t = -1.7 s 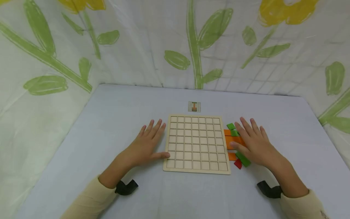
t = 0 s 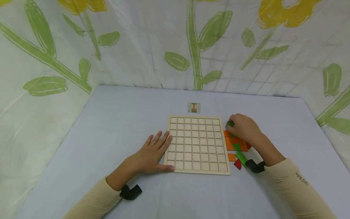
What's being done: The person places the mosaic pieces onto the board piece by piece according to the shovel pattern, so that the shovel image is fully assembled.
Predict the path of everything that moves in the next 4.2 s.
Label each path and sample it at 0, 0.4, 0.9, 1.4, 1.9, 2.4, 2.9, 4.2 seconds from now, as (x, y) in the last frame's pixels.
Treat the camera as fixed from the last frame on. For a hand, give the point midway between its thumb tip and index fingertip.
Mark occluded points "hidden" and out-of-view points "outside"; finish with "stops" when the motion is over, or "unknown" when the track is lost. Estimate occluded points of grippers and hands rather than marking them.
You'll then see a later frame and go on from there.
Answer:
green square tile: (230, 123) (224, 121) (216, 120) (210, 119) (203, 119) (198, 120) (194, 120) (188, 120)
right hand: (227, 126) (222, 123) (214, 122) (207, 121) (201, 123) (195, 123) (191, 123) (186, 124)

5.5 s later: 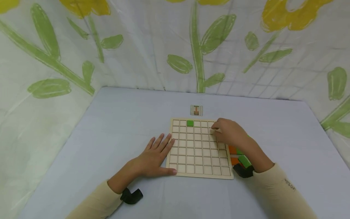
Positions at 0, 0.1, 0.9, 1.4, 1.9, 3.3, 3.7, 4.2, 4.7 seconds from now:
green square tile: hidden hidden (244, 136) (245, 135) (244, 135) (234, 132) (229, 130) (223, 129) (219, 126)
right hand: (211, 132) (218, 133) (242, 139) (241, 138) (240, 138) (230, 133) (225, 132) (219, 130) (215, 127)

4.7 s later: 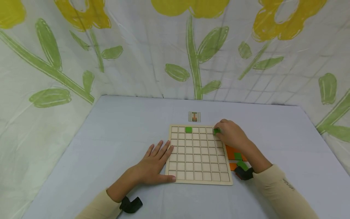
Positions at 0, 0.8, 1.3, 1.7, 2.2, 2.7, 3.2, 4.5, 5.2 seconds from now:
green square tile: (217, 131) (210, 130) (205, 129) (202, 129) (201, 129) (198, 129) (196, 129) stops
right hand: (213, 132) (207, 132) (201, 131) (199, 131) (197, 131) (195, 130) (192, 131) (233, 146) (232, 146)

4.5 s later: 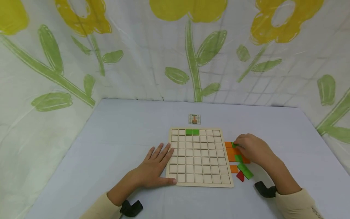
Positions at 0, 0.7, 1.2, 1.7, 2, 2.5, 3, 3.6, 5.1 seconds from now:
green square tile: (234, 145) (234, 144) (234, 144) (233, 143) (231, 141) (228, 139) (225, 138) (220, 136) (211, 133)
right hand: (233, 148) (232, 148) (234, 146) (232, 144) (229, 143) (227, 141) (224, 140) (218, 138) (209, 135)

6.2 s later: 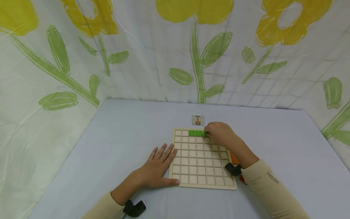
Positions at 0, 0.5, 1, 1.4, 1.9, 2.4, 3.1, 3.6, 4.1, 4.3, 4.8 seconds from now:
right hand: (205, 136) (204, 136) (211, 139) (227, 145) (232, 151) (231, 149) (233, 147) (233, 147) (232, 146) (231, 146) (226, 146)

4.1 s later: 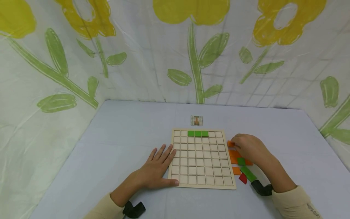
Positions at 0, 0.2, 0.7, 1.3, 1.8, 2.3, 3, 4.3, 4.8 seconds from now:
orange square tile: (231, 144) (230, 144) (226, 143) (223, 142) (221, 141) (218, 140) (211, 140) (200, 140) (198, 140)
right hand: (231, 146) (229, 146) (225, 146) (223, 143) (221, 142) (219, 141) (212, 140) (201, 143) (199, 144)

